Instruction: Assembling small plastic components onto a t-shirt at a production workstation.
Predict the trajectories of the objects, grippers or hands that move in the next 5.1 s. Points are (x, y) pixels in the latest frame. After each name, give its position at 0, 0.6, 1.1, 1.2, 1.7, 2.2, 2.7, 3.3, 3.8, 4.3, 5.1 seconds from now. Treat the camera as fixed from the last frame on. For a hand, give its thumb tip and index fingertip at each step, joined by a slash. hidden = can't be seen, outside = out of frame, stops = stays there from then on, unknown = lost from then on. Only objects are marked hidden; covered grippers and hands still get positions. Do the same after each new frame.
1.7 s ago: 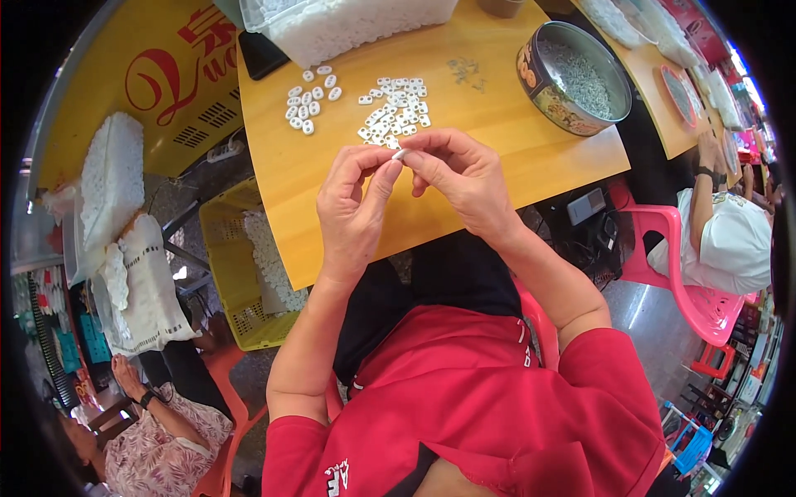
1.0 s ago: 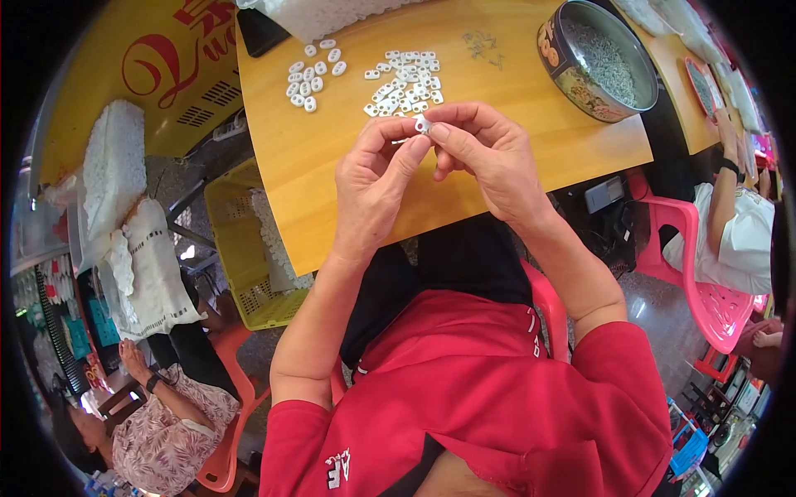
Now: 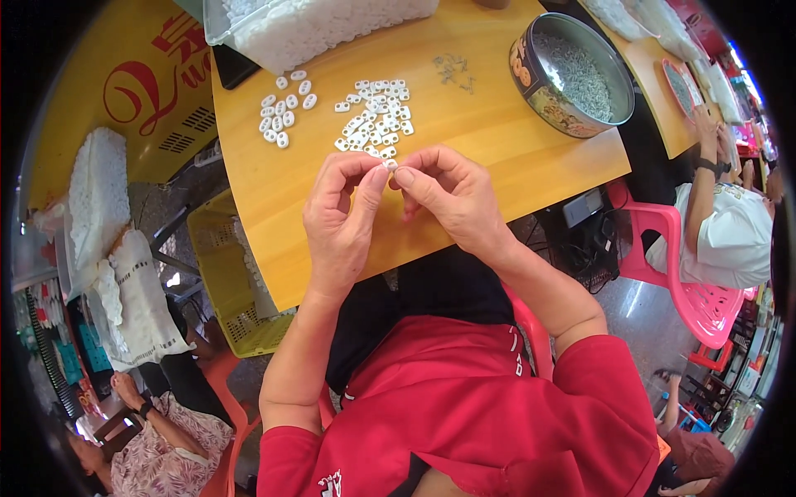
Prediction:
right hand: (406, 171)/(398, 168) (414, 172)/(411, 167) (485, 99)/(486, 90) (484, 101)/(484, 91) (485, 107)/(491, 101) (486, 96)/(487, 88) (462, 91)/(460, 82) (457, 88)/(454, 79) (445, 89)/(446, 82) (438, 88)/(441, 83) (426, 99)/(415, 105)

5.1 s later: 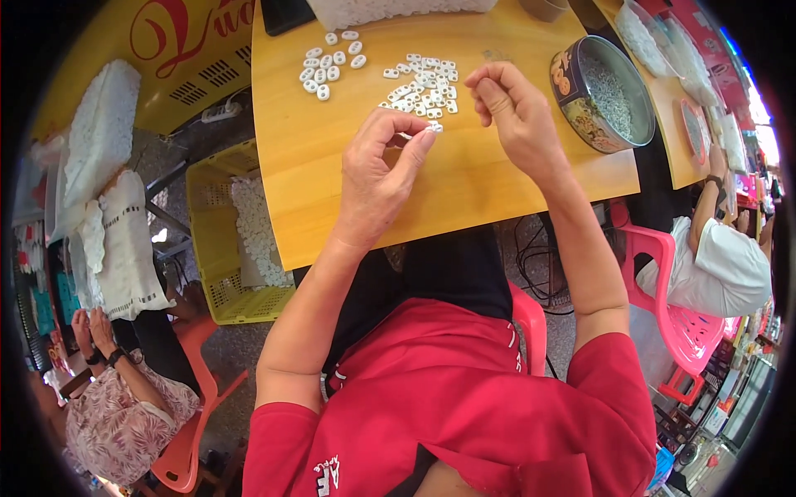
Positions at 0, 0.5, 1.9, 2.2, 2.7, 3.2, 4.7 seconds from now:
small white plastic component: (434, 128) (436, 129) (417, 118) (421, 120) (419, 120) stops
left hand: (427, 134)/(423, 132) (429, 135)/(426, 131) (419, 128)/(413, 120) (419, 128)/(415, 121) (419, 130)/(416, 125) (420, 129)/(415, 124) (416, 125)/(407, 126)
right hand: (478, 83)/(465, 86) (439, 111)/(428, 99) (434, 116)/(424, 107) (441, 110)/(427, 102) (433, 117)/(422, 111) (436, 113)/(423, 113) (427, 116)/(421, 117)

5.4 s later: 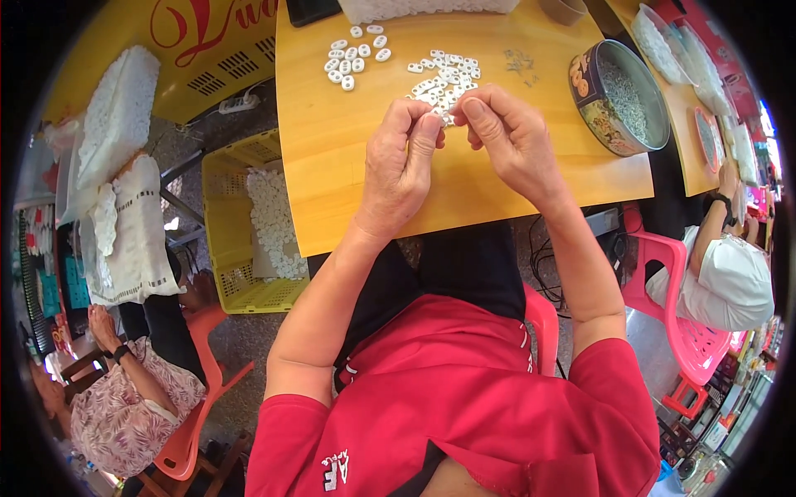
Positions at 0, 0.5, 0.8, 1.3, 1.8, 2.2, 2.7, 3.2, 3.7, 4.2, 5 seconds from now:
small white plastic component: (446, 119) (451, 121) (448, 120) (438, 117) (451, 124) (449, 130) (438, 118) (461, 147) (455, 134) (456, 135) (418, 152)
left hand: (434, 118)/(434, 122) (444, 126)/(443, 134) (442, 127)/(442, 134) (428, 118)/(433, 129) (442, 125)/(443, 145) (449, 135)/(448, 145) (423, 116)/(432, 137) (460, 152)/(459, 158) (446, 133)/(450, 148) (451, 137)/(452, 148) (412, 154)/(417, 160)
right hand: (469, 103)/(460, 108) (462, 122)/(468, 129) (458, 126)/(464, 126) (456, 118)/(460, 124) (460, 122)/(467, 125) (455, 132)/(467, 136) (452, 109)/(459, 124) (469, 148)/(480, 147) (467, 122)/(468, 144) (465, 129)/(469, 137) (461, 237)/(471, 233)

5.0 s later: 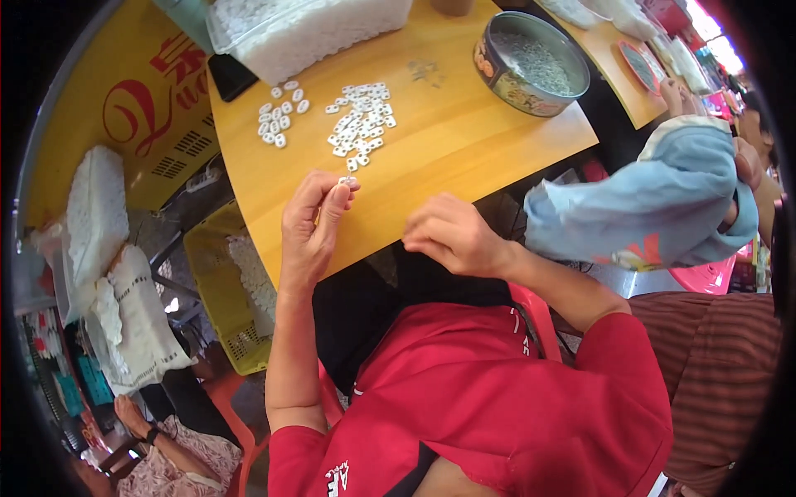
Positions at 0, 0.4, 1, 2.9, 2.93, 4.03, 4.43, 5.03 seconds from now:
small white plastic component: (348, 183) (424, 228) (519, 242) (287, 182) (285, 179) (329, 73) (336, 68) (342, 70)
light blue cartoon t-shirt: (641, 209) (641, 209) (641, 209) (383, 204) (384, 205) (388, 197) stops
left hand: (343, 186)/(351, 190) (415, 232)/(429, 229) (517, 252)/(513, 254) (281, 185)/(277, 189) (281, 183)/(277, 187) (326, 70)/(321, 74) (334, 65)/(326, 70) (319, 141)/(309, 137)
right hand: (412, 245)/(418, 238) (428, 320)/(440, 306) (591, 248)/(602, 236) (465, 116)/(472, 109) (466, 117)/(472, 111) (455, 131)/(461, 121) (453, 131)/(465, 124) (467, 124)/(462, 117)

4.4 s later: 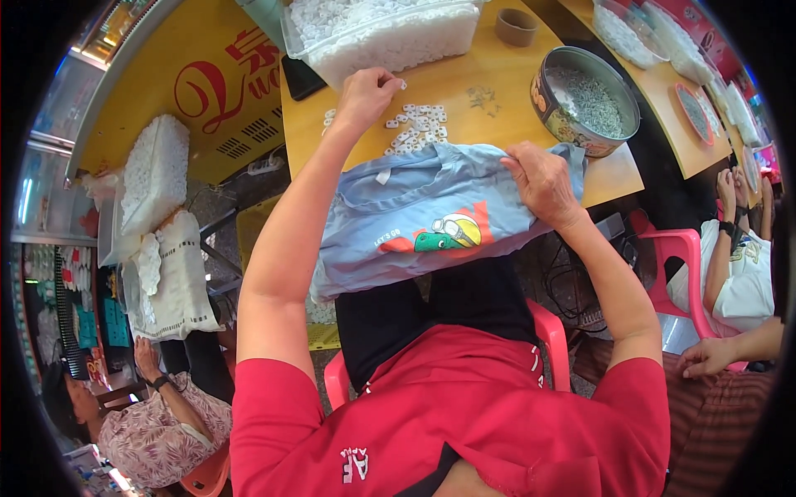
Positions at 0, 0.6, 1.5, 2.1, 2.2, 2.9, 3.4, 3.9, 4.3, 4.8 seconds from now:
bunch of white two-hole plastic plates: (419, 127) (419, 127) (419, 127) (411, 147) (411, 146) (405, 143) (410, 134) (417, 129) (417, 125) (451, 131)
left hand: (400, 81)/(393, 85) (378, 152)/(368, 147) (397, 217)/(412, 207) (392, 226)/(415, 208) (392, 225)/(416, 208) (395, 222)/(414, 209) (396, 222)/(414, 209) (395, 220)/(415, 208) (395, 207)/(411, 198) (388, 189)/(396, 175)
right hand: (503, 161)/(515, 156) (517, 156)/(512, 148) (455, 129)/(443, 104) (412, 169)/(388, 126) (411, 163)/(389, 125) (399, 164)/(379, 135) (395, 152)/(388, 123) (390, 137)/(405, 127) (388, 129)/(406, 124) (415, 128)/(442, 135)

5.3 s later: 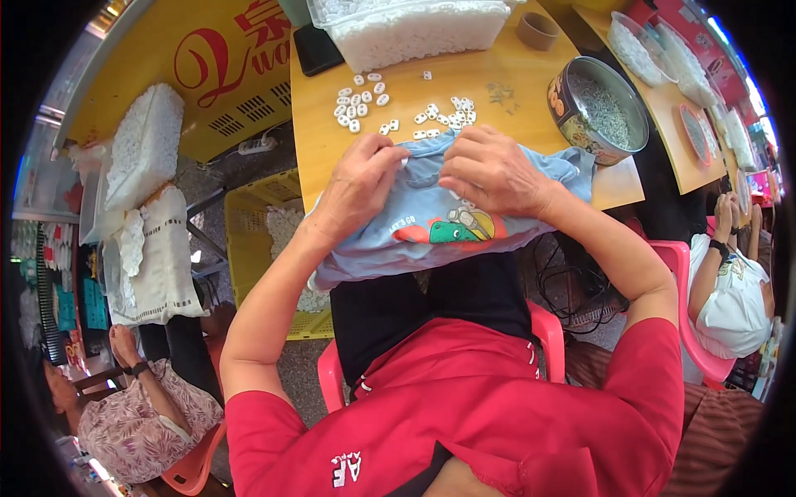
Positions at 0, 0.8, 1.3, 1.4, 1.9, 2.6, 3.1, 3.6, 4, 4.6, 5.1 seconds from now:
second bunch of white two-hole plastic plates: (448, 114) (434, 118) (432, 118) (430, 117) (427, 99) (428, 182) (423, 198) stops
small bunch of white two-hole plastic plates: hidden hidden hidden hidden hidden (430, 115) (429, 114) (426, 103) (420, 94) (434, 181) (444, 187)
left hand: (394, 170)/(405, 156) (414, 122)/(410, 113) (415, 132)/(411, 102) (421, 133)/(418, 104) (426, 108)/(423, 99) (420, 190)/(416, 176) (407, 126)/(401, 114) (417, 109)/(426, 102) (423, 95)/(417, 91) (430, 175)/(426, 169) (412, 113)/(413, 93)
right hand: (448, 184)/(455, 173) (455, 121)/(444, 99) (451, 126)/(440, 99) (446, 124)/(438, 103) (435, 104)/(433, 98) (448, 190)/(438, 173) (445, 118)/(441, 92) (433, 114)/(430, 102) (420, 103)/(427, 98) (452, 182)/(448, 174) (448, 124)/(444, 109)

